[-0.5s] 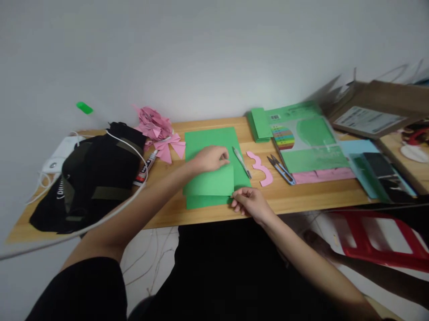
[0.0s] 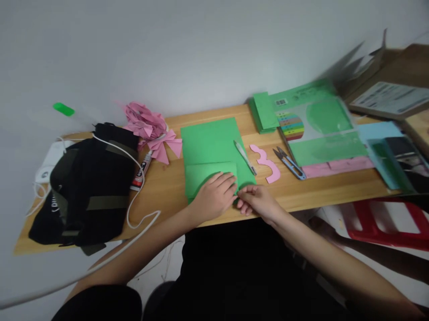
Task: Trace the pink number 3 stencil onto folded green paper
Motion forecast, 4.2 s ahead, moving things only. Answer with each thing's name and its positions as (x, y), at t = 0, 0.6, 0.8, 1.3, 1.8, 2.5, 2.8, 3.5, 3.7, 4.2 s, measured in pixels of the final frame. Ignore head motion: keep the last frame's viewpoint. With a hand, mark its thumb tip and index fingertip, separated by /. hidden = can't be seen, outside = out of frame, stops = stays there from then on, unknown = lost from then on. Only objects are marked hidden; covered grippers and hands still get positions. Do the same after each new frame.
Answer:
left hand: (235, 194)/(236, 187) (234, 200)/(236, 195) (233, 200)/(236, 195) (231, 191)/(233, 182) (231, 179)/(232, 167) (229, 181)/(233, 168) (229, 181)/(234, 166) (208, 180)/(215, 169) (192, 180)/(197, 169) (197, 180)/(205, 169)
right hand: (232, 194)/(239, 199) (238, 195)/(242, 203) (246, 199)/(240, 198) (237, 202)/(237, 194) (239, 200)/(237, 194) (239, 175)/(234, 165) (237, 175)/(234, 164) (239, 174)/(234, 162) (239, 175)/(235, 163) (225, 172)/(219, 164)

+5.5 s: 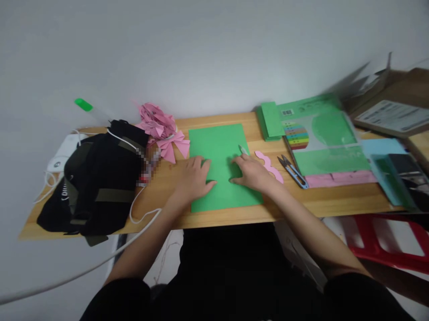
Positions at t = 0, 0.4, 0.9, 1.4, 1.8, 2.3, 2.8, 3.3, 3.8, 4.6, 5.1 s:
small folded green paper: (219, 182) (221, 186) (226, 182) (235, 176) (237, 167) (226, 160) (230, 170) (229, 171) (234, 184) (236, 179) (237, 169)
left hand: (213, 182)/(209, 166) (226, 167)/(226, 170) (220, 166)/(222, 172) (211, 161)/(212, 159) (236, 165)/(217, 175) (214, 151)/(203, 162) (220, 153)/(217, 151) (216, 152)/(213, 149) (215, 183)/(210, 163) (216, 176)/(211, 166) (219, 176)/(218, 170)
right hand: (233, 181)/(231, 166) (233, 168)/(231, 169) (239, 163)/(238, 166) (248, 156)/(247, 159) (242, 159)/(241, 163) (251, 146)/(250, 146) unknown

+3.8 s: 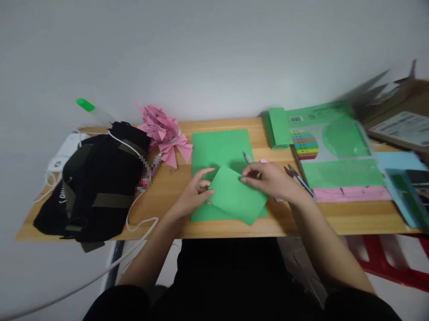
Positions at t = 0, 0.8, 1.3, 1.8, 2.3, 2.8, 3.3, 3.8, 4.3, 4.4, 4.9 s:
small folded green paper: (237, 194) (240, 189) (240, 178) (234, 178) (235, 180) (235, 175) stops
left hand: (217, 193)/(213, 170) (218, 185)/(214, 174) (222, 185)/(221, 178) (214, 178)/(216, 176) (216, 174)/(217, 177) (215, 177)/(223, 176) (212, 176)/(222, 175) (215, 177)/(222, 178) (218, 186)/(222, 178) stops
right hand: (246, 175)/(247, 175) (233, 163)/(228, 157) (247, 166)/(245, 166) (242, 168)/(238, 168) (237, 172)/(234, 171) (239, 177)/(226, 173) (237, 184)/(225, 177) (227, 196)/(224, 182) (223, 202)/(223, 182) stops

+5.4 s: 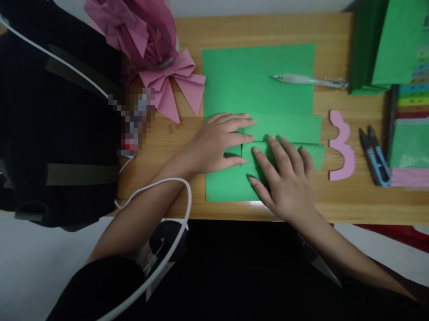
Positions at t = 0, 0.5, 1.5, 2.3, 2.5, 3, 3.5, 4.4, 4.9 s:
left hand: (247, 163)/(255, 143) (247, 162)/(254, 141) (243, 161)/(253, 129) (243, 158)/(253, 131) (244, 158)/(254, 131) (242, 159)/(253, 131) (244, 160)/(254, 132) (244, 159)/(247, 142) (244, 161)/(249, 143)
right hand: (249, 178)/(253, 146) (249, 177)/(251, 149) (246, 176)/(251, 144) (235, 170)/(242, 140) (238, 175)/(243, 139) (238, 175)/(251, 136) (239, 175)/(251, 138) (235, 175)/(248, 140) (247, 175)/(260, 140)

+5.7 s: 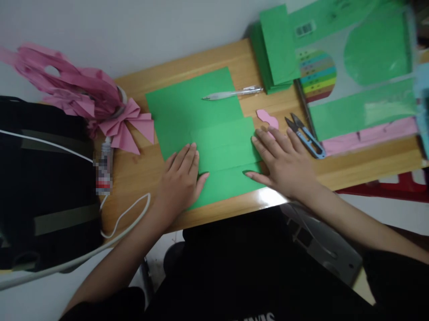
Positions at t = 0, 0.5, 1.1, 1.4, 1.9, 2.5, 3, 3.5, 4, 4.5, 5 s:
left hand: (206, 173)/(204, 152) (211, 172)/(202, 154) (212, 173)/(201, 152) (203, 173)/(199, 148) (200, 166)/(202, 148) (202, 171)/(202, 148) (202, 171)/(202, 150) (200, 175)/(200, 165) (200, 175)/(201, 163) (199, 174)/(201, 166) (194, 176)/(201, 164)
right hand: (245, 175)/(252, 139) (248, 169)/(254, 137) (213, 194)/(212, 165) (211, 193)/(206, 161) (212, 192)/(206, 161) (212, 201)/(200, 172) (208, 212)/(201, 177) stops

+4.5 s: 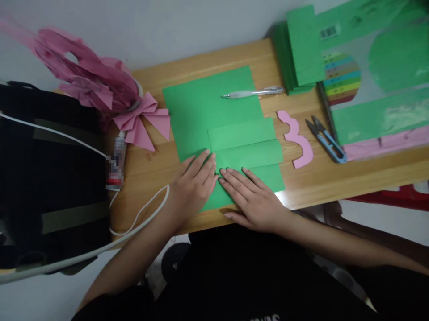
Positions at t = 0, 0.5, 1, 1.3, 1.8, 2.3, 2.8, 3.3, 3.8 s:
right hand: (224, 212)/(219, 180) (224, 213)/(220, 179) (224, 213)/(220, 179) (223, 212)/(220, 180) (224, 212)/(219, 180) (221, 210)/(221, 171) (216, 222)/(217, 168) (209, 200)/(219, 155) (239, 199)/(248, 147)

